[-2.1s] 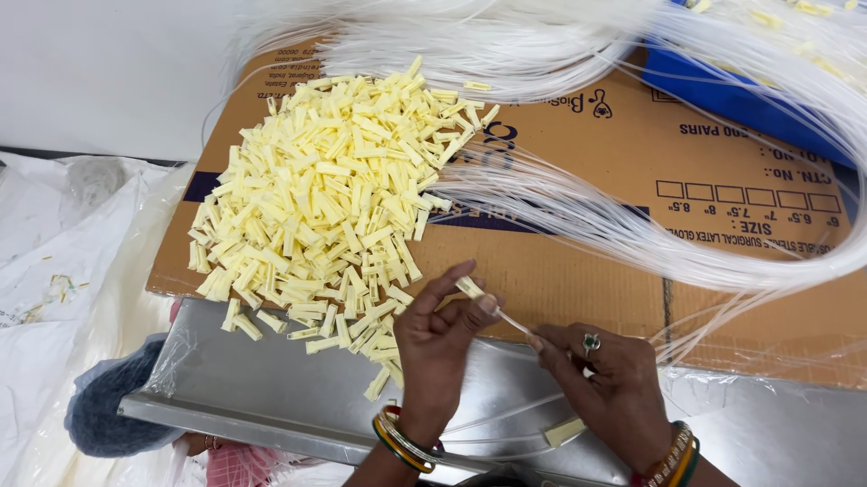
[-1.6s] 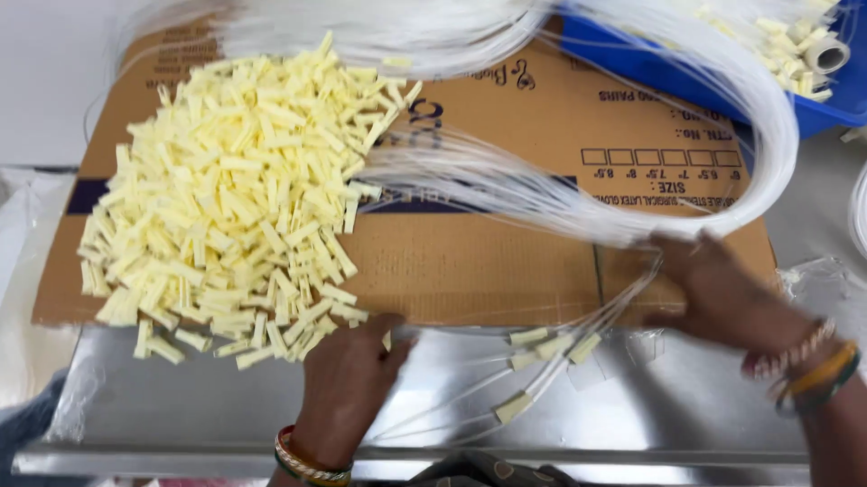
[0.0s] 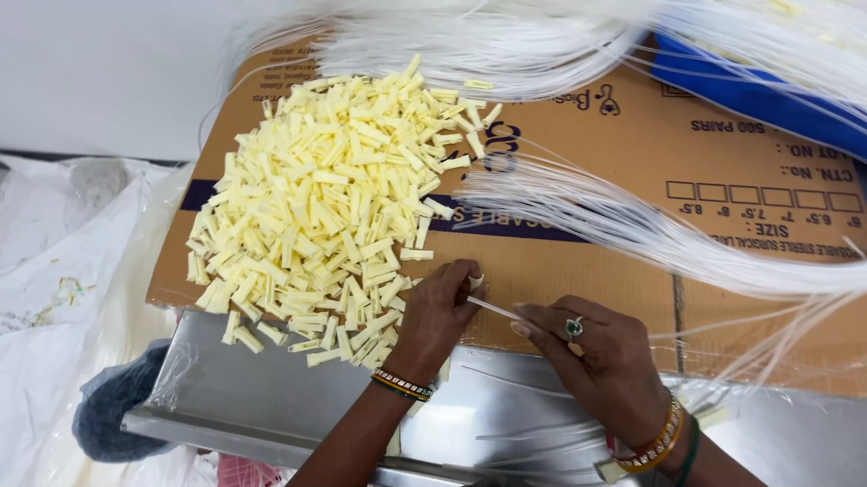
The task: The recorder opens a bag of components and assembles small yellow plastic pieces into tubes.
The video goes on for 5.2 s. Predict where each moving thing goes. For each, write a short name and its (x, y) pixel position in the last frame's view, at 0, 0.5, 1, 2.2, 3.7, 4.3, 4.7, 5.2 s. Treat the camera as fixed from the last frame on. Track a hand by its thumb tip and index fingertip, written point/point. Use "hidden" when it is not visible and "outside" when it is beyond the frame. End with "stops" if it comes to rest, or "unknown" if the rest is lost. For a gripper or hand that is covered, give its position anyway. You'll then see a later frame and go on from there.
yellow plastic clamp: (475, 283) (497, 291) (511, 291) (601, 378) hidden hidden hidden hidden
yellow plastic clamp: hidden (440, 282) (440, 282) (440, 282) (456, 291) (475, 293) (563, 354) (656, 376)
yellow plastic clamp: (416, 254) (416, 254) (416, 254) (416, 254) (416, 254) (416, 254) (416, 254) (438, 266)
thin clear tube: (504, 313) (552, 340) (556, 331) (626, 389) hidden hidden hidden hidden
thin clear tube: hidden hidden hidden hidden (641, 236) (531, 335) (581, 362) (680, 363)
left hand: (484, 291)/(474, 274) (497, 290)/(492, 268) (515, 294)/(509, 265) (576, 369)/(586, 345) (461, 295)/(455, 261) (469, 295)/(470, 262) (529, 335)/(540, 312) (442, 268)/(456, 264)
right hand: (530, 330)/(522, 307) (574, 364)/(571, 352) (576, 358)/(576, 346) (620, 405)/(609, 375) (648, 256)/(647, 250) (561, 359)/(561, 344) (595, 381)/(589, 353) (669, 266)/(666, 264)

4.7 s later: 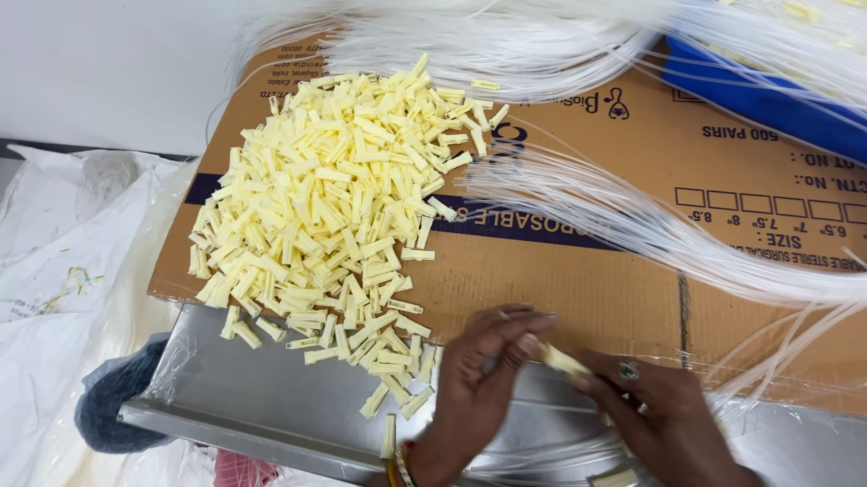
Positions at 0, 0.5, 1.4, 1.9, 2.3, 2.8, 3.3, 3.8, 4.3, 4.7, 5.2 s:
yellow plastic clamp: (564, 361) (659, 387) hidden hidden hidden hidden hidden hidden hidden hidden hidden
yellow plastic clamp: (417, 254) (438, 268) (486, 297) (514, 302) (558, 335) (663, 415) (652, 402) (652, 402) hidden hidden hidden
yellow plastic clamp: hidden hidden (440, 231) (440, 231) (440, 231) (440, 231) (440, 241) (457, 291) (479, 288) (495, 297) (654, 379)
thin clear tube: (583, 371) (685, 373) hidden hidden hidden hidden hidden hidden hidden hidden hidden
thin clear tube: hidden (642, 250) (539, 347) (549, 341) (575, 350) (587, 372) hidden hidden hidden hidden hidden
thin clear tube: hidden hidden hidden hidden hidden hidden (683, 261) (613, 245) (533, 338) (542, 335) (689, 371)
left hand: (527, 341)/(538, 318) (443, 272)/(457, 268) (486, 306)/(483, 265) (522, 315)/(507, 268) (561, 353)/(555, 311) (493, 313)/(494, 285) (437, 250)/(436, 234) (460, 300)/(457, 254) (469, 290)/(474, 260) (508, 309)/(495, 271) (460, 257)/(464, 238)
right hand: (596, 390)/(590, 361) (674, 275)/(671, 272) (566, 380)/(564, 364) (565, 369)/(569, 357) (581, 358)/(564, 364) (690, 423)/(680, 402) (716, 283)/(715, 283) (641, 272)/(637, 259) (559, 368)/(558, 355) (562, 365)/(564, 353) (703, 379)/(691, 342)

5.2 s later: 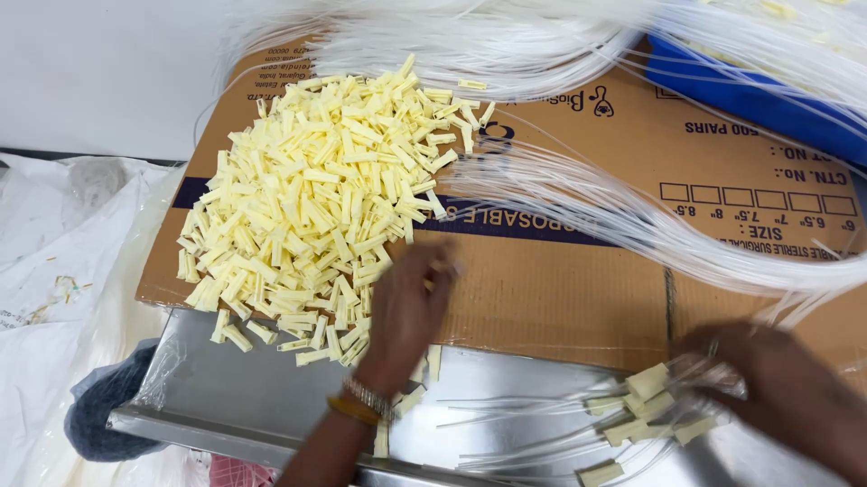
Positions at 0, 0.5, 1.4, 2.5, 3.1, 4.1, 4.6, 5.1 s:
yellow plastic clamp: (436, 206) (437, 206) (453, 277) (681, 311) hidden hidden hidden hidden
yellow plastic clamp: hidden hidden hidden hidden (447, 257) (472, 279) (537, 335) (629, 371)
thin clear tube: hidden (672, 237) (523, 326) (612, 302) hidden hidden hidden hidden
thin clear tube: hidden hidden hidden hidden hidden (530, 319) (558, 351) (577, 365)
bundle of clear tubes: (677, 246) (677, 246) (677, 246) (697, 244) stops
left hand: (451, 264)/(455, 244) (433, 216)/(434, 203) (441, 280)/(445, 255) (410, 263)/(415, 258) (456, 271)/(444, 247) (464, 281)/(467, 255) (543, 341)/(540, 306) (434, 266)/(438, 246)
right hand: (693, 379)/(680, 342) (698, 251)/(694, 249) (551, 363)/(549, 346) (796, 286)/(801, 260) (644, 372)/(642, 357) (552, 345)/(551, 333) (553, 360)/(555, 323) (657, 335)/(623, 285)

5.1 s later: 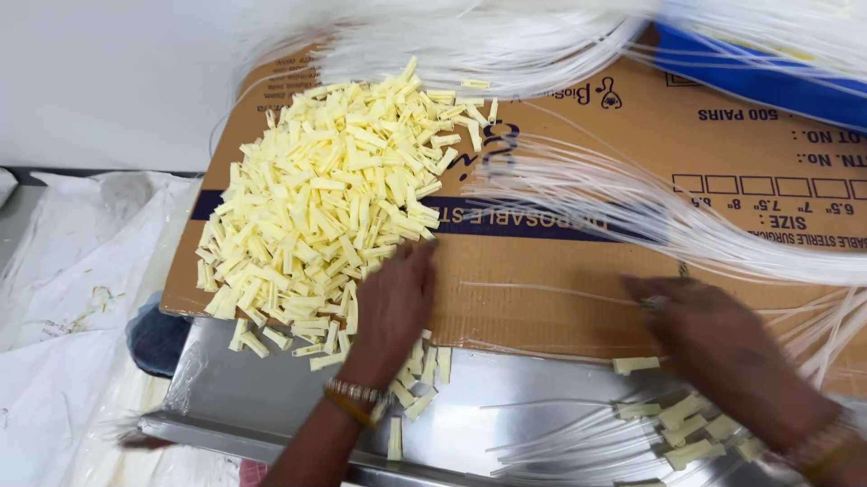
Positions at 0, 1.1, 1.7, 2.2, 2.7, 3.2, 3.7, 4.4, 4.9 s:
yellow plastic clamp: hidden (466, 272) (501, 292) (624, 360) (624, 360) hidden hidden hidden hidden
yellow plastic clamp: hidden (420, 254) (420, 254) (420, 254) (443, 271) (465, 287) (492, 298) (622, 352) (622, 352)
yellow plastic clamp: hidden (449, 241) (449, 241) (449, 241) (449, 241) (449, 241) (449, 241) (449, 241) (453, 263)
thin clear tube: (555, 289) (510, 327) (539, 326) (560, 358) (560, 358) hidden hidden hidden hidden
thin clear tube: hidden hidden hidden hidden (642, 238) (495, 348) (536, 338) (558, 346) (558, 346)
left hand: (431, 267)/(434, 247) (475, 289)/(468, 264) (508, 301)/(503, 264) (453, 282)/(443, 260) (424, 253)/(421, 250) (463, 300)/(464, 268) (486, 302)/(488, 271) (458, 254)/(444, 235) (481, 251)/(491, 234)
right hand: (662, 325)/(625, 276) (540, 347)/(533, 328) (557, 351)/(558, 341) (694, 366)/(690, 332) (674, 256)/(673, 261) (533, 358)/(521, 333) (560, 369)/(558, 353) (678, 312)/(677, 295) (636, 241)/(644, 244)

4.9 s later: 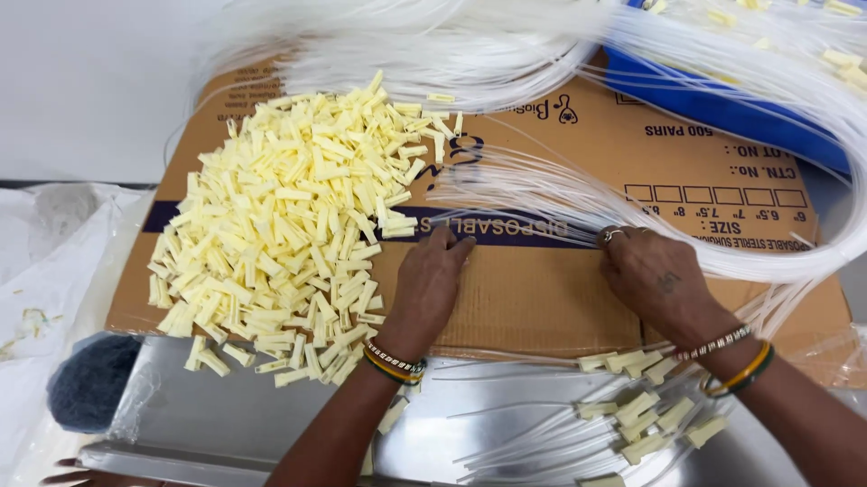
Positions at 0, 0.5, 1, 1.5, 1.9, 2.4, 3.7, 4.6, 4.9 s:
yellow plastic clamp: (430, 272) (434, 292) (506, 334) (592, 369) (592, 369) hidden hidden hidden hidden
yellow plastic clamp: hidden hidden hidden hidden (441, 291) (453, 293) (513, 314) (591, 364) (591, 364)
thin clear tube: (593, 237) (486, 328) (524, 347) (534, 375) (534, 375) hidden hidden hidden hidden
thin clear tube: hidden hidden hidden hidden (622, 243) (491, 326) (547, 334) (538, 369) (538, 369)
left hand: (458, 260)/(468, 243) (430, 295)/(431, 264) (498, 342)/(499, 317) (390, 237)/(393, 218) (426, 283)/(433, 253) (459, 302)/(454, 273) (524, 324)/(501, 300) (413, 290)/(408, 274) (417, 234)/(399, 229)
right hand: (608, 252)/(615, 255) (511, 358)/(510, 343) (528, 358)/(523, 351) (655, 297)/(655, 284) (652, 258)/(651, 263) (520, 348)/(516, 329) (557, 345)/(555, 283) (689, 341)/(677, 308) (668, 270)/(675, 272)

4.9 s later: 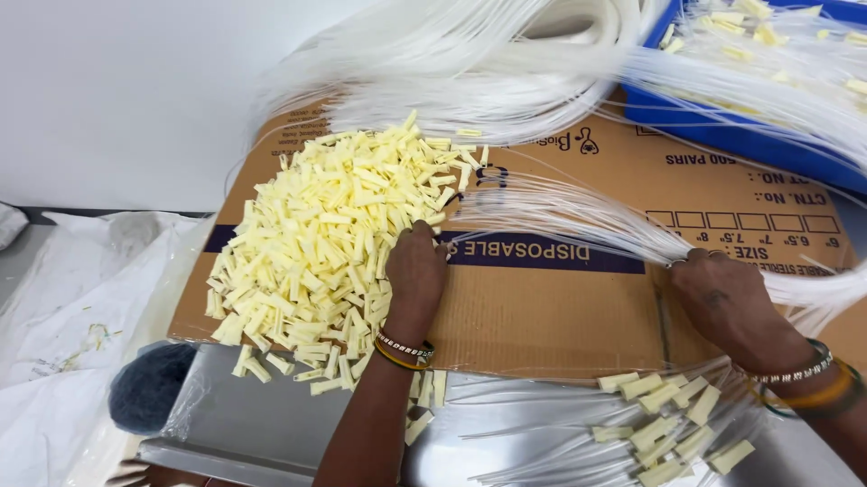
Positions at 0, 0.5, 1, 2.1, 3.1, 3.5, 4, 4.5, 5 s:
yellow plastic clamp: hidden (447, 257) (458, 292) (615, 373) hidden hidden hidden hidden hidden
yellow plastic clamp: hidden (475, 217) (475, 217) (472, 262) (473, 307) (478, 306) (538, 346) (586, 387) (586, 387)
yellow plastic clamp: hidden (427, 219) (427, 219) (427, 219) (427, 219) (427, 219) (427, 219) (427, 219) (425, 248)
thin clear tube: (664, 260) (609, 256) (517, 331) (562, 374) hidden hidden hidden hidden hidden
thin clear tube: hidden hidden hidden hidden (490, 346) (535, 351) (558, 359) (533, 392) (533, 392)
left hand: (444, 247)/(426, 242) (455, 267)/(443, 250) (460, 291)/(451, 274) (478, 273)/(463, 247) (467, 307)/(472, 283) (479, 309)/(476, 277) (540, 349)/(537, 318) (429, 237)/(425, 227) (438, 257)/(427, 244)
right hand: (690, 283)/(697, 286) (627, 273)/(629, 271) (540, 355)/(538, 342) (681, 345)/(681, 325) (523, 367)/(514, 345) (561, 382)/(559, 364) (555, 369)/(550, 375) (671, 301)/(668, 292) (668, 256)/(672, 267)

